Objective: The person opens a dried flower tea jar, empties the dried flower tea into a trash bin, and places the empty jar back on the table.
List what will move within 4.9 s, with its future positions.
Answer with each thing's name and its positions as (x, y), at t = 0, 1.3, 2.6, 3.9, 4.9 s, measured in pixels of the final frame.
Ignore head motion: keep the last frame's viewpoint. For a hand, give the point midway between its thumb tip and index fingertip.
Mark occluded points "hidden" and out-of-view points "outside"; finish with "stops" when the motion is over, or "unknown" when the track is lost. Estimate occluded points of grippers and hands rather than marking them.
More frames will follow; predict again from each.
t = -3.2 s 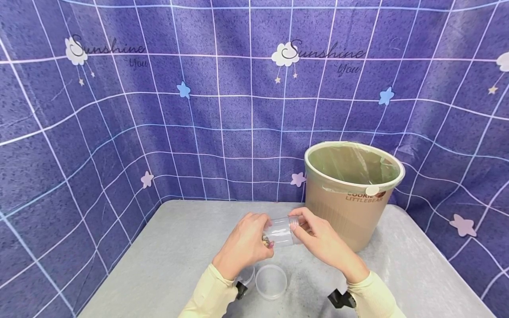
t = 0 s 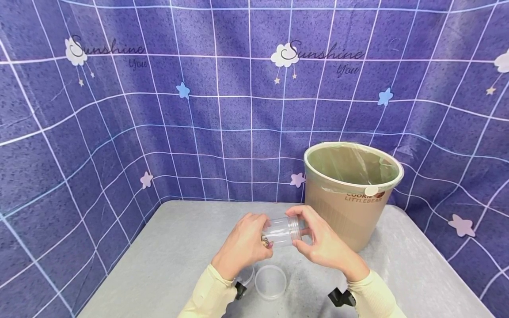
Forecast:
right hand: (286, 229) (287, 216) (285, 220) stops

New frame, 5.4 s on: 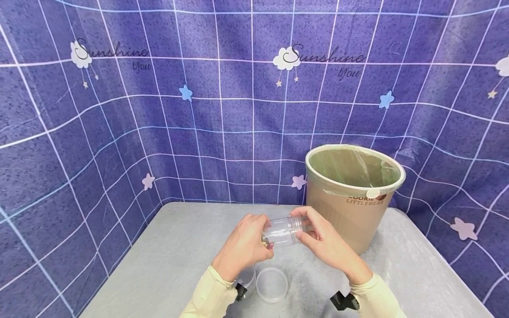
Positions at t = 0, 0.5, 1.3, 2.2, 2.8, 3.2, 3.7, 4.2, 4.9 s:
clear plastic screw lid: (297, 227) (299, 225) (302, 221) (319, 228) (329, 237) (338, 249) (350, 266) (353, 281) (352, 289)
right hand: (289, 225) (291, 223) (293, 220) (309, 226) (320, 238) (326, 250) (336, 265) (344, 279) (343, 289)

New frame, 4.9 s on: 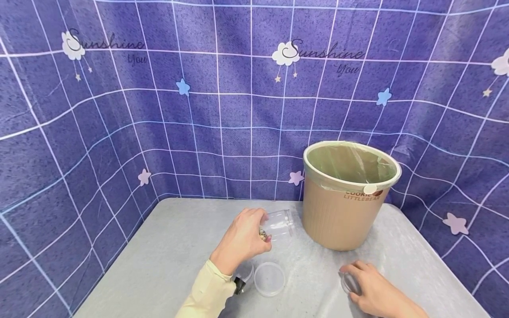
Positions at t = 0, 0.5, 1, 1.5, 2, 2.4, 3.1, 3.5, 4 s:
clear plastic jar with dried flower tea: (274, 225) (275, 223) (280, 214) (283, 212) (284, 208) (284, 206) (286, 199) (285, 197) (285, 189)
left hand: (262, 232) (262, 229) (266, 221) (269, 217) (269, 215) (269, 213) (269, 208) (269, 206) (269, 199)
right hand: (340, 283) (339, 285) (338, 284) (339, 271) (333, 257) (339, 231) (353, 197) (353, 188) (349, 189)

